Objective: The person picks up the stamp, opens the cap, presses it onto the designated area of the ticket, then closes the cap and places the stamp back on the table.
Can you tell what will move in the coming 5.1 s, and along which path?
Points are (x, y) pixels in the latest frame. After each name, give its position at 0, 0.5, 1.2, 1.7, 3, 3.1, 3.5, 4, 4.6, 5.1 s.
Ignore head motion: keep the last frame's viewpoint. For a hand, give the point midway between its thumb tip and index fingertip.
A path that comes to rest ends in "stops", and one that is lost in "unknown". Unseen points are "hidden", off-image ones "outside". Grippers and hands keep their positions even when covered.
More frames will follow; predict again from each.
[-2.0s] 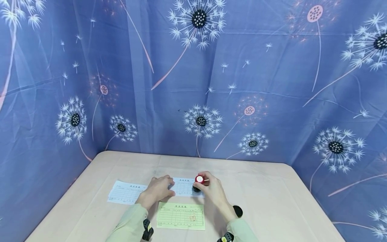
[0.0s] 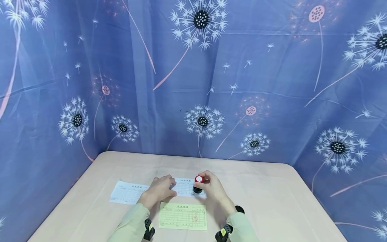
red and black stamp: (198, 184) (198, 184) (199, 185) (199, 184) (199, 184) (199, 184) (198, 184) (199, 184) (201, 182) (206, 177)
right hand: (198, 181) (198, 181) (198, 180) (198, 181) (198, 180) (198, 180) (198, 180) (198, 180) (201, 178) (209, 172)

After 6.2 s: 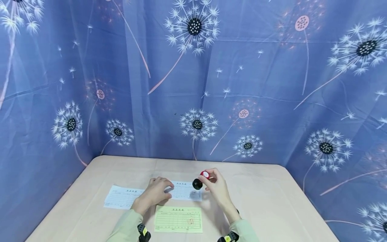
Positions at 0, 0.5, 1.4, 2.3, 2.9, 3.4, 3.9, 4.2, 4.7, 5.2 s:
red and black stamp: (201, 180) (200, 180) (198, 181) (198, 181) (199, 181) (200, 181) (195, 182) (190, 182) (181, 183) (173, 186)
left hand: (175, 192) (175, 190) (149, 192) (124, 195) (122, 199) stops
right hand: (204, 175) (203, 175) (201, 176) (200, 177) (202, 176) (202, 176) (197, 177) (191, 177) (183, 177) (176, 180)

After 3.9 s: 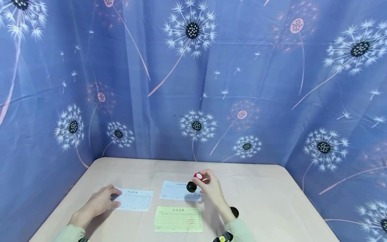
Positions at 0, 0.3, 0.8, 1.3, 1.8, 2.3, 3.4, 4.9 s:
red and black stamp: (195, 182) (189, 182) (181, 183) (173, 186) (168, 187) (160, 190) (144, 196) (143, 197)
right hand: (197, 177) (191, 177) (183, 177) (175, 180) (169, 181) (162, 184) (142, 191) (140, 194)

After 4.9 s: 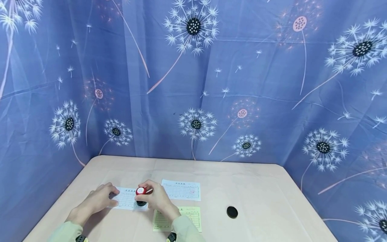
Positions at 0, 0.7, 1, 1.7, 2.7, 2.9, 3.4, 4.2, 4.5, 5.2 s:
red and black stamp: (141, 196) (141, 196) (141, 196) (141, 196) (141, 196) (141, 196) (141, 195) (154, 188) (156, 187) (163, 185)
right hand: (139, 193) (139, 193) (138, 193) (139, 193) (138, 193) (139, 193) (139, 193) (154, 181) (156, 180) (164, 179)

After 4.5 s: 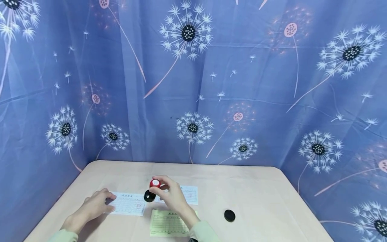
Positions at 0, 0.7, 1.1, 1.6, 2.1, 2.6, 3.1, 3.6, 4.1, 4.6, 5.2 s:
red and black stamp: (152, 190) (159, 189) (170, 190) (187, 188) (198, 188) (206, 187) (212, 187) (215, 188) (219, 189) (220, 190) (226, 186)
left hand: (117, 203) (117, 203) (117, 203) (118, 204) (118, 203) (119, 201) (131, 198) (152, 196) (174, 200) (191, 204) (206, 208)
right hand: (153, 184) (160, 182) (172, 183) (189, 180) (201, 180) (209, 180) (215, 180) (218, 182) (222, 183) (224, 183) (231, 180)

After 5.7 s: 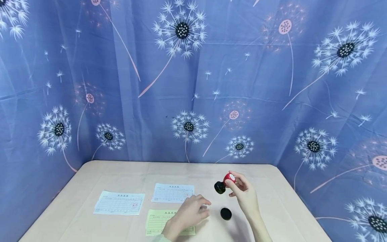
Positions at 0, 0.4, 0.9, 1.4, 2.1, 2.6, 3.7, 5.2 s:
red and black stamp: (225, 184) (226, 183) (227, 183) (228, 182) (228, 182) (228, 182) (222, 184) (212, 188)
round black stamp cap: (226, 214) (226, 214) (226, 214) (226, 213) (226, 211) (219, 207) (200, 199) (202, 194)
left hand: (213, 209) (221, 211) (228, 212) (229, 214) (228, 213) (222, 208) (205, 200) (205, 195)
right hand: (230, 177) (231, 176) (233, 175) (234, 175) (234, 175) (234, 175) (228, 178) (218, 183)

